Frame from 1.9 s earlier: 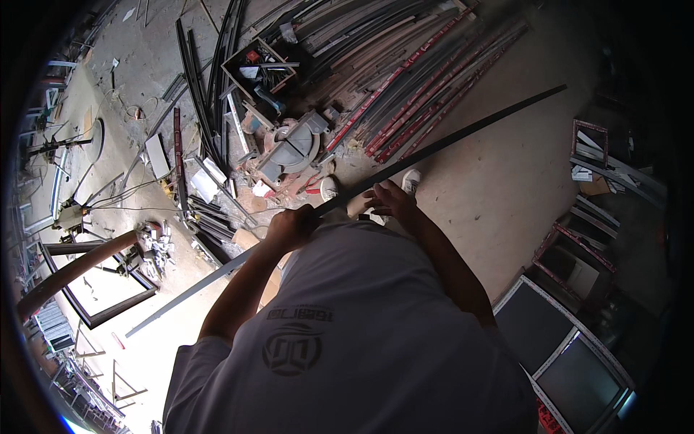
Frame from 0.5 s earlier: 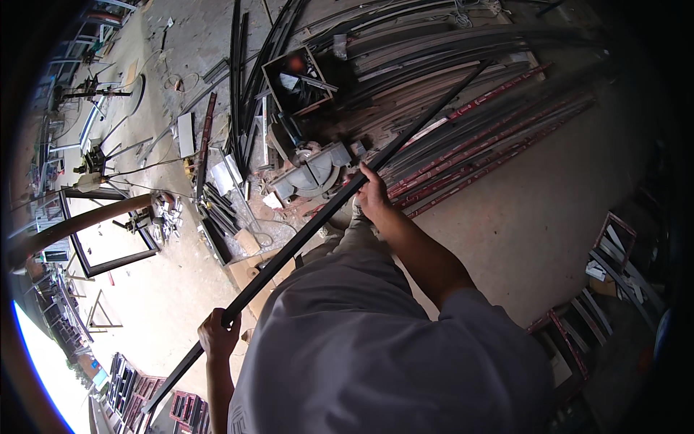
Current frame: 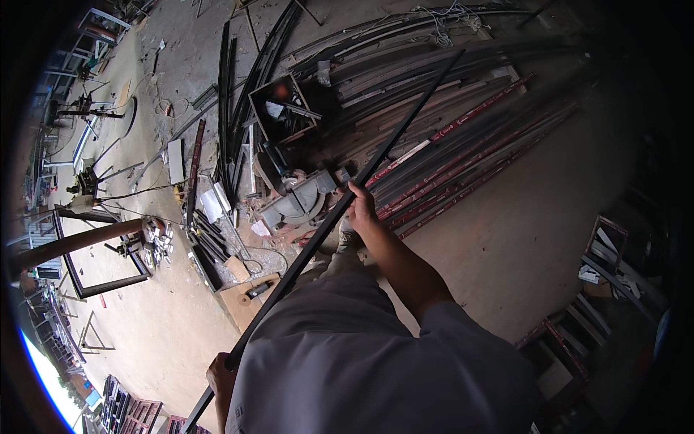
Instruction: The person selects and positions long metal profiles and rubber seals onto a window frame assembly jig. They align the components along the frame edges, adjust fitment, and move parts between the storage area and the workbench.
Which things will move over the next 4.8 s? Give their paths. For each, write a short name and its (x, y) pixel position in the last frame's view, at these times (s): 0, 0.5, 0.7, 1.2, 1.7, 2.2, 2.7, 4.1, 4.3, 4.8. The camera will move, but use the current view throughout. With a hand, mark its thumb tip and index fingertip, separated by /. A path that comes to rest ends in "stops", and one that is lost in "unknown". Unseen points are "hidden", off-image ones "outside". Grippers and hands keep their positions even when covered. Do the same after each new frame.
long dark metal strip: (320, 237) (333, 236) (336, 230) (358, 203) (361, 182) (353, 165) (362, 161) (408, 116) (416, 110) (398, 129)
left hand: (238, 360)/(230, 357) (239, 347)/(229, 347) (240, 341)/(231, 342) (234, 337)/(228, 334) (229, 335)/(224, 332) (243, 312)/(235, 314) (271, 276)/(260, 284) (329, 207)/(312, 215) (346, 191)/(329, 197) (338, 211)/(324, 198)
right hand: (350, 181)/(347, 184) (377, 177)/(375, 175) (357, 197)/(356, 197) (360, 188)/(359, 185) (366, 163)/(364, 165) (344, 162)/(340, 164) (345, 166)/(341, 168) (367, 146)/(363, 146) (360, 155)/(356, 155) (364, 166)/(362, 168)

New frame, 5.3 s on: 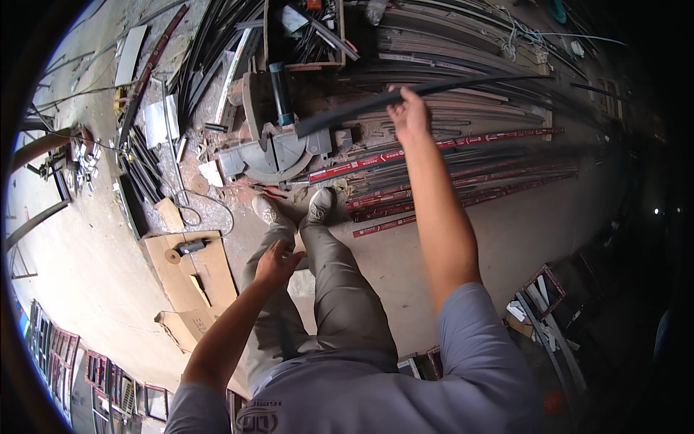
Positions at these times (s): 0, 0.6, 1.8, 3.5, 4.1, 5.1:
left hand: (301, 256)/(290, 245) (307, 188)/(302, 179) (281, 183)/(277, 169) (276, 185)/(271, 173) stops
right hand: (403, 88)/(401, 86) (398, 58)/(398, 55) (377, 116)/(376, 108) (369, 91)/(374, 81) (369, 86)/(369, 79) (369, 83)/(372, 76)

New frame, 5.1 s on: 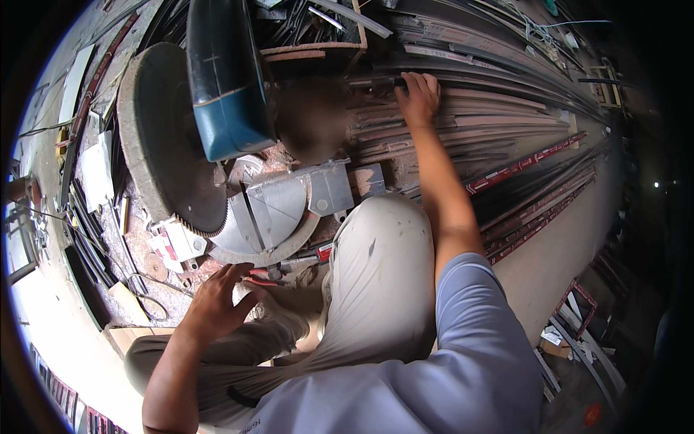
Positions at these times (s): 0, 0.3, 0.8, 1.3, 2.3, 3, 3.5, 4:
long dark gray metal strip: (483, 90) (508, 103) (399, 173) (385, 204) (382, 222) (399, 205) (450, 165) (529, 341)
left hand: (262, 296)/(250, 269) (276, 284)/(269, 257) (292, 238)/(279, 212) (297, 264)/(296, 249) (299, 276)/(300, 259) (287, 259)/(294, 260) (242, 265)/(248, 271) outside
right hand: (397, 89)/(403, 75) (403, 107)/(408, 91) (297, 215)/(287, 200) (309, 245)/(297, 227) (310, 235)/(303, 236) (296, 244)/(292, 235) (330, 239)/(337, 213) (523, 288)/(527, 268)

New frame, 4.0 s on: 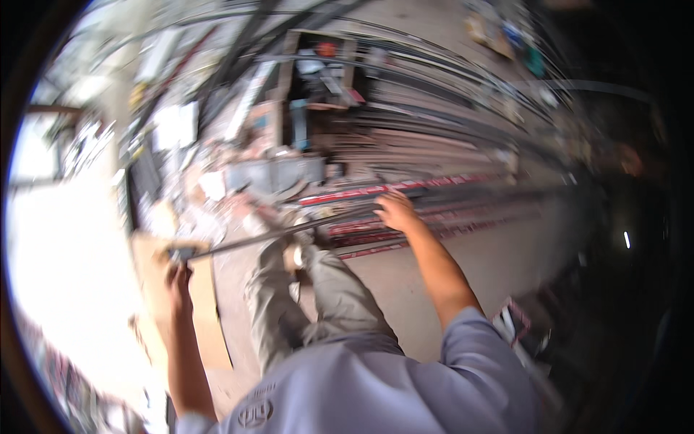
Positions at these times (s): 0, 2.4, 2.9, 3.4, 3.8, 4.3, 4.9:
long dark gray metal strip: (363, 210) (23, 290) hidden hidden hidden hidden hidden
left hand: (180, 265)/(182, 265) (97, 375)/(100, 371) (67, 347)/(69, 345) unknown
right hand: (379, 212)/(380, 204) (28, 296)/(29, 293) unknown

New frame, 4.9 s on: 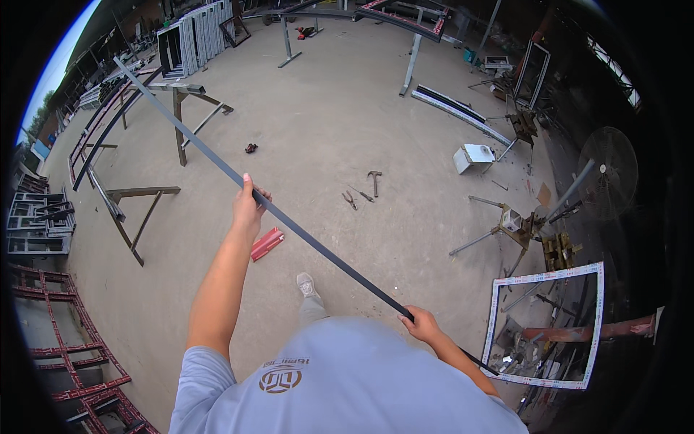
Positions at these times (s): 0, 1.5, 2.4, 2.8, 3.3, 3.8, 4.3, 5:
long dark gray metal strip: (304, 235) (310, 60) (362, 18) (367, 22) (371, 24) stops
left hand: (245, 175)/(256, 190) (231, 46)/(233, 47) (324, 5)/(323, 7) (328, 13)/(328, 15) (328, 17)/(329, 19) (330, 15)/(331, 17) (333, 14)/(333, 16) (337, 15)/(338, 17)
right hand: (400, 320)/(403, 314) (415, 97)/(427, 105) (431, 51)/(429, 53) (430, 46)/(426, 48) stops

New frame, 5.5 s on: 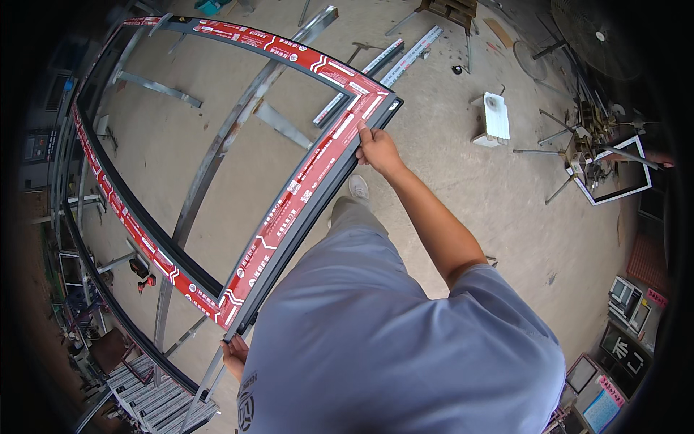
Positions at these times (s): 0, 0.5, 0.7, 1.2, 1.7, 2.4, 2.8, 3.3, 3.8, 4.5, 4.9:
long dark gray metal strip: (264, 278) (264, 274) (264, 280) (258, 291) (260, 295) (271, 280) (270, 272) (280, 249) (306, 212) (320, 192) (318, 194)
left hand: (219, 342)/(228, 338) (219, 343)/(226, 339) (221, 342)/(229, 341) (247, 328)/(252, 338) (271, 281)/(242, 251) (270, 282)/(243, 251) (269, 288)/(241, 254) (267, 287)/(236, 257) (305, 234)/(274, 198) (310, 229)/(282, 193) (308, 231)/(283, 192)
right hand: (358, 124)/(359, 145) (325, 167)/(331, 191) (323, 173)/(326, 199) (334, 167)/(334, 194) (340, 163)/(342, 190) (348, 146)/(356, 170) (381, 104)/(384, 124) (370, 117)/(373, 138) (364, 134)/(369, 152) (362, 132)/(377, 152) (363, 134)/(379, 153)

